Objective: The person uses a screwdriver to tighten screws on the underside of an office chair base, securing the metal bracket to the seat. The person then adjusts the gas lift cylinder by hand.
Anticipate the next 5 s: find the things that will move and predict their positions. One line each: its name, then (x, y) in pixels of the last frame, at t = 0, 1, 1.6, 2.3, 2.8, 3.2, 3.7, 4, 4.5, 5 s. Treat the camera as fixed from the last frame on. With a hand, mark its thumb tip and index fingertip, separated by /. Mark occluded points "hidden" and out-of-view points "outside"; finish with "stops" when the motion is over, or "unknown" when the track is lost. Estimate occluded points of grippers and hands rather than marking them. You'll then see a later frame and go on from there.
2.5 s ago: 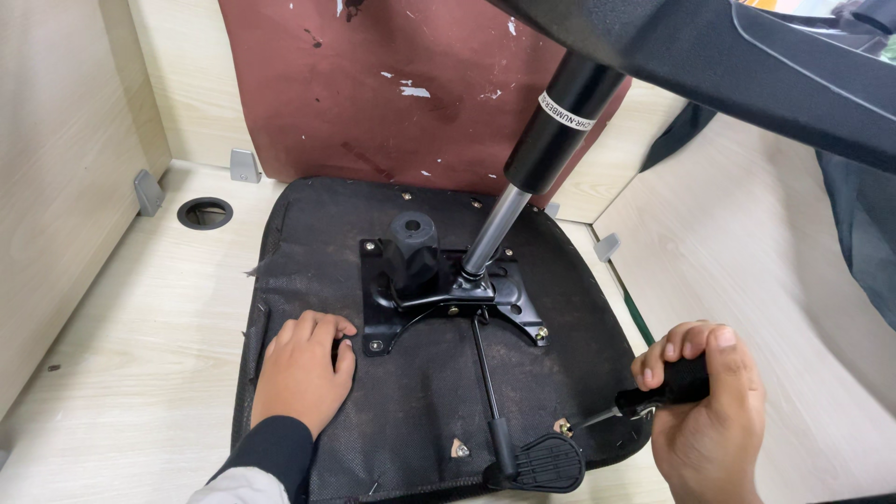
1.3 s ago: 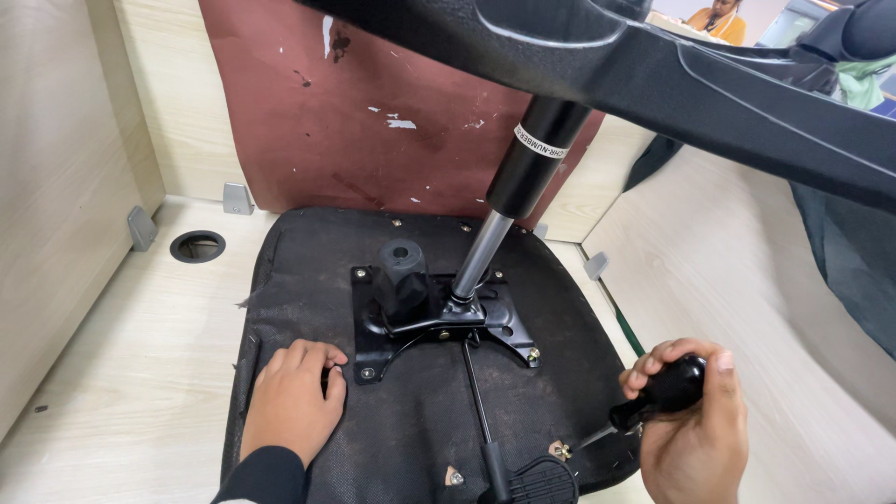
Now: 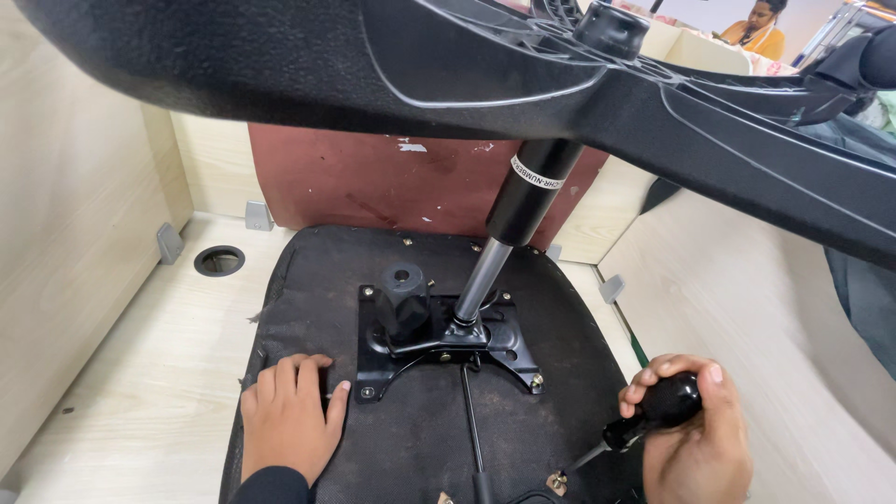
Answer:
black-handled screwdriver: (637, 423) (624, 434) (637, 448) (637, 436) (641, 429) (636, 432) (631, 415) (634, 434) stops
left hand: (343, 384)/(322, 360) (334, 407)/(331, 404) stops
right hand: (718, 369)/(669, 372) (672, 378)/(657, 381) (682, 383)/(665, 400) (696, 377)/(671, 371) (706, 368)/(666, 370) (686, 366)/(659, 376) (690, 346)/(645, 353) (683, 349)/(655, 383) (682, 349)/(670, 356) (705, 353)/(672, 382)

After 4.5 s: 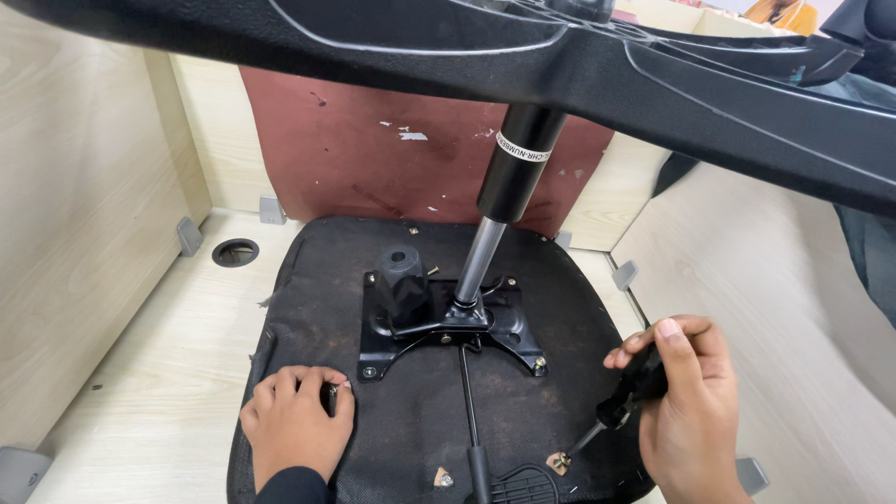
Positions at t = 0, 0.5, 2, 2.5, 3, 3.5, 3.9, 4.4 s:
black-handled screwdriver: (622, 400) (625, 403) (628, 408) (629, 402) (640, 415) (630, 406) (629, 398) (634, 411)
right hand: (672, 321)/(659, 329) (694, 324)/(660, 354) (670, 325)/(665, 339) (683, 320)/(653, 335) (696, 329)/(677, 368) (679, 325)/(672, 335) (707, 325)/(660, 341) (701, 337)/(689, 350)

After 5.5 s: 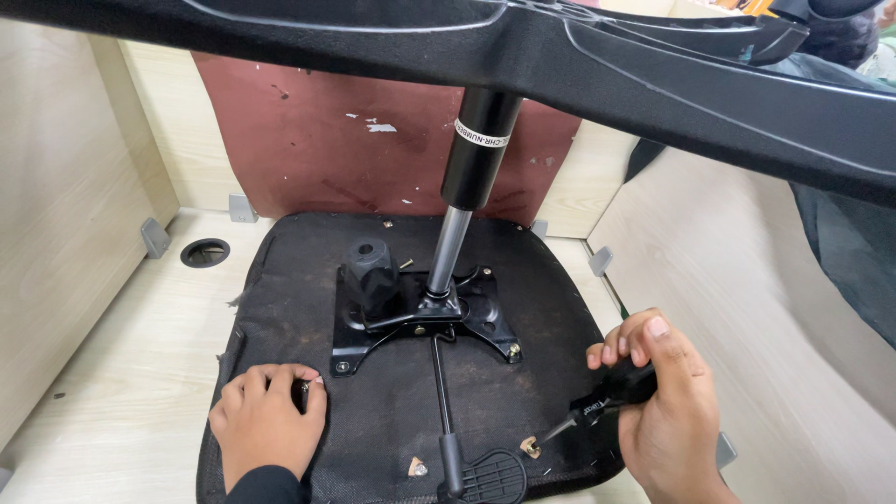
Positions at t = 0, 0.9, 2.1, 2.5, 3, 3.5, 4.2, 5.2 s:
black-handled screwdriver: (602, 400) (584, 389) (590, 388) (597, 392) (586, 376) (589, 377) (582, 369) (597, 383)
left hand: (315, 386)/(306, 383) (324, 382)/(311, 378) (316, 382)/(307, 379) (315, 381)/(305, 378) (320, 383)/(306, 379) (320, 385)/(306, 380) (320, 385)/(304, 379) (329, 375)/(301, 360)
right hand: (662, 318)/(644, 357) (629, 312)/(609, 327) (646, 312)/(608, 328) (650, 307)/(618, 343) (632, 297)/(612, 310) (647, 294)/(623, 334) (651, 291)/(615, 315) (665, 296)/(642, 319)

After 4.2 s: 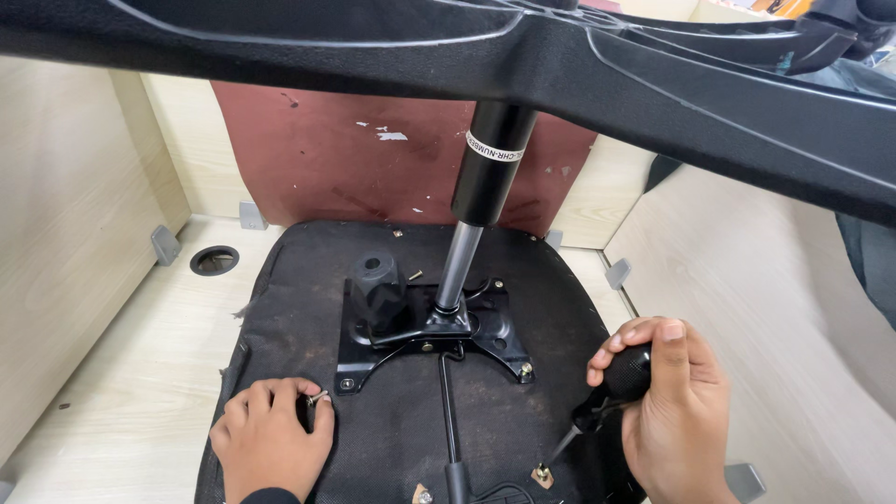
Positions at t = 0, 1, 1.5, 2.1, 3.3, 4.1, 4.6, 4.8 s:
black-handled screwdriver: (599, 402) (614, 418) (623, 423) (601, 409) (608, 395) (627, 330) (583, 318) (584, 319)
brass screw: (543, 472) (546, 475) (553, 489) (537, 468) (540, 465) (422, 406) (349, 369) (349, 377)
left hand: (322, 403)/(306, 396) (332, 393)/(303, 376) (506, 449)/(528, 413) (540, 493)/(549, 478) (541, 469)/(541, 454) (426, 329)/(433, 314) (357, 371)/(359, 363) (356, 379)/(357, 370)
right hand: (676, 321)/(635, 345) (690, 327)/(664, 351) (717, 341)/(666, 367) (694, 327)/(644, 354) (721, 313)/(670, 342) (728, 253)/(699, 296) (666, 232)/(646, 275) (664, 230)/(645, 272)

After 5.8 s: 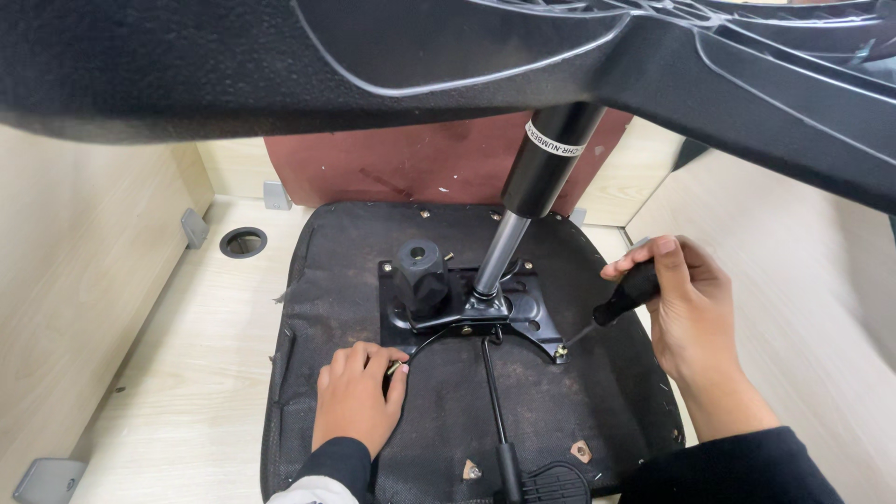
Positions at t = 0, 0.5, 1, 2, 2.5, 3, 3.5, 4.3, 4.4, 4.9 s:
black-handled screwdriver: (617, 305) (625, 314) (630, 312) (633, 301) (635, 297) (631, 303) (631, 303) (630, 298) (634, 298) (641, 311)
right hand: (667, 236)/(642, 254) (666, 239)/(646, 281) (686, 240)/(657, 260) (658, 238)/(672, 243) (692, 244)/(689, 234) (684, 243)/(673, 250) (686, 244)/(696, 252) (682, 242)/(674, 241) (690, 241)/(674, 240) (696, 243)/(689, 262)

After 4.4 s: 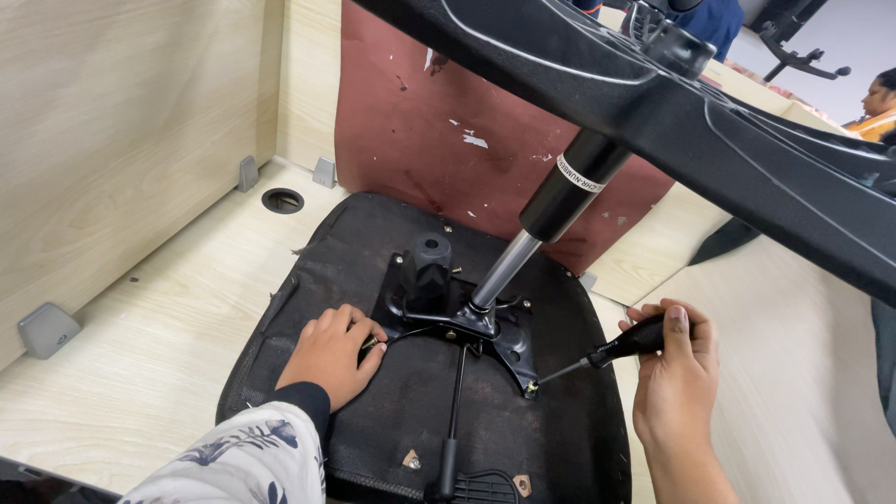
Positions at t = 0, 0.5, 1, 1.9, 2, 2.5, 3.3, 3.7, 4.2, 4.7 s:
black-handled screwdriver: (616, 349) (619, 362) (616, 361) (599, 373) (610, 366) (675, 378) (531, 341) (548, 354) (619, 293) (588, 268)
brass screw: (532, 388) (532, 388) (530, 384) (522, 400) (525, 387) (556, 385) (416, 354) hidden hidden hidden
left hand: (378, 347)/(376, 337) (377, 351)/(377, 338) (376, 350)/(376, 339) (377, 345)/(376, 336) (378, 344)/(376, 337) (376, 337)/(379, 336) (408, 368)/(406, 339) (407, 368)/(402, 367) (404, 371)/(400, 329) (408, 378)/(405, 329)
right hand: (681, 309)/(667, 305) (686, 313)/(675, 328) (679, 327)/(681, 330) (664, 310)/(656, 330) (685, 308)/(676, 326) (781, 338)/(761, 364) (640, 298)/(605, 313) (667, 315)/(631, 337) (665, 270)/(693, 279) (617, 237)/(641, 244)

